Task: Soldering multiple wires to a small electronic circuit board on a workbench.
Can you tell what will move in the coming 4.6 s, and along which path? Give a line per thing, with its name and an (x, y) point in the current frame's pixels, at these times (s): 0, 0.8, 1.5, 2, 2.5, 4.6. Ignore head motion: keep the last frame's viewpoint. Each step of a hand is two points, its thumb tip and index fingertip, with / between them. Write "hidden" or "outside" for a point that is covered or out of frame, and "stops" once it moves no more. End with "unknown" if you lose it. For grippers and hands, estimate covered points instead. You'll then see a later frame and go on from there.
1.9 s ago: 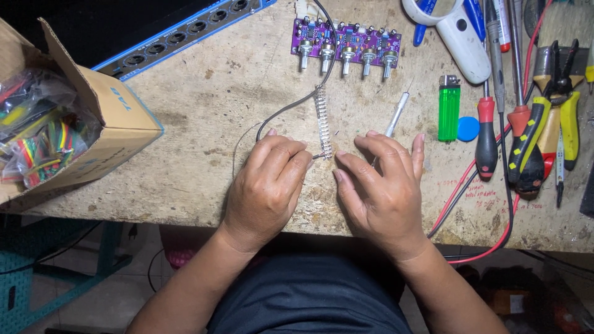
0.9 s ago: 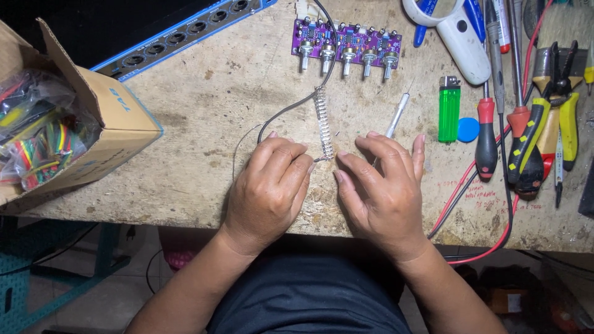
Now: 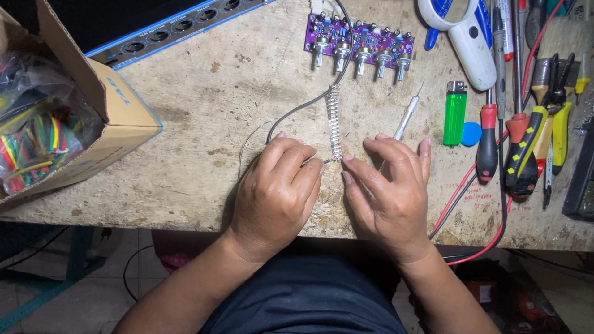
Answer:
left hand: (321, 163)/(317, 163) (321, 164)/(317, 158) (298, 166)/(318, 141) unknown
right hand: (347, 172)/(346, 161) (349, 176)/(350, 162) outside unknown

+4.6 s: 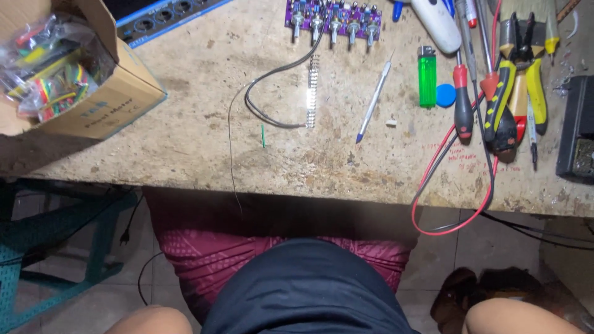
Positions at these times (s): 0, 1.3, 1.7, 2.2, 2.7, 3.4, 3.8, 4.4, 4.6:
thin solder wire: (230, 144) (230, 144) (241, 95) (254, 109) (268, 123) hidden hidden hidden hidden
right hand: (425, 2)/(417, 12) (573, 243)/(558, 211) (361, 172)/(363, 152) (319, 146)/(323, 126) (315, 129)/(319, 115) outside outside outside outside

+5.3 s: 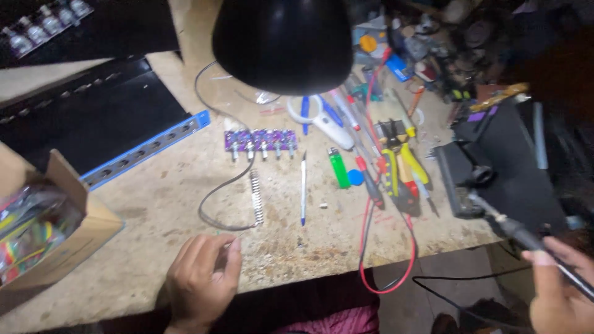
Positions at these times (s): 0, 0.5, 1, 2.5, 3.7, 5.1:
grey and black soldering iron: (529, 241) (380, 241) (363, 237) (345, 234) (345, 227) (547, 215)
left hand: (235, 240)/(235, 244) (230, 237)/(230, 234) (245, 224)/(245, 214) (248, 227)/(251, 205) (247, 224)/(253, 205) (245, 229)/(259, 201)
right hand: (541, 258)/(548, 237) (393, 248)/(399, 236) (375, 243)/(378, 231) (350, 234)/(348, 226) (354, 231)/(354, 223) (528, 207)/(516, 213)

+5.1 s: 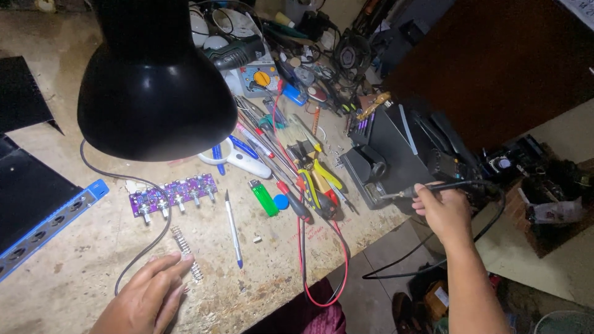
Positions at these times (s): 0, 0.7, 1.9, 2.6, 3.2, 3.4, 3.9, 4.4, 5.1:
grey and black soldering iron: (432, 189) (417, 198) (423, 199) (415, 219) (308, 285) (289, 293) (263, 298) (269, 296) (273, 291)
left hand: (182, 294)/(191, 258) (184, 294)/(191, 261) (183, 295)/(190, 261) (188, 284)/(189, 257) (185, 286)/(185, 258) (184, 286)/(183, 259) (182, 285)/(182, 263) stops
right hand: (419, 187)/(413, 194) (406, 205)/(401, 198) (423, 192)/(416, 212) (430, 224)/(419, 215) (310, 299)/(306, 268) (288, 310)/(283, 277) (259, 314)/(257, 287) (267, 309)/(265, 283) (270, 304)/(269, 279)

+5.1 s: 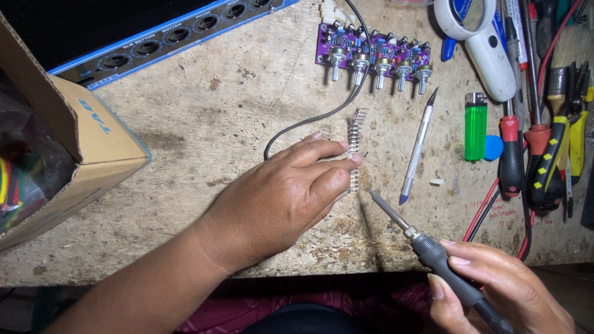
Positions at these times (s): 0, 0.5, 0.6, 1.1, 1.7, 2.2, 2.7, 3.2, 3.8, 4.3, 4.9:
grey and black soldering iron: (447, 271) (439, 270) (438, 270) (434, 268) (438, 263) (443, 256) (443, 257) (452, 254) (444, 250) stops
left hand: (340, 190)/(355, 167) (341, 188)/(357, 165) (339, 189)/(357, 164) (336, 192)/(354, 169) (334, 192)/(350, 175) (336, 194)/(349, 178) (336, 191)/(349, 177) (335, 188)/(348, 175) (337, 189)/(350, 176) (338, 188)/(346, 182) (340, 189)/(349, 182)
right hand: (431, 280)/(452, 255) (423, 280)/(443, 254) (421, 280)/(441, 253) (416, 276)/(434, 250) (423, 276)/(436, 242) (425, 266)/(434, 237) (426, 267)/(436, 236) (435, 266)/(448, 239) (427, 261)/(436, 233) stops

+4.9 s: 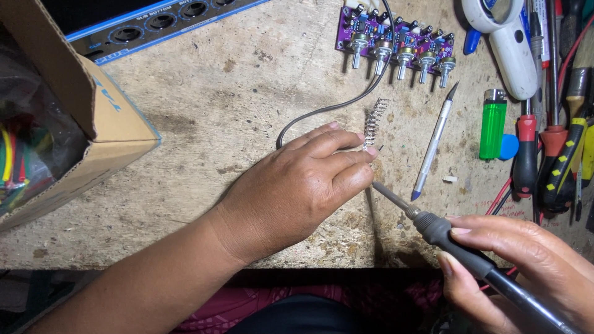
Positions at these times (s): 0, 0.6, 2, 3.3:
grey and black soldering iron: (459, 249) (467, 247) (462, 244) (524, 278)
thin black cable: (323, 109) (324, 109) (325, 109) (337, 111)
left hand: (355, 182)/(365, 176) (357, 181)/(367, 173) (358, 179)/(363, 174) (335, 188)/(323, 195)
right hand: (441, 258)/(452, 230) (445, 255)/(459, 227) (442, 251)/(453, 223) (510, 287)/(535, 267)

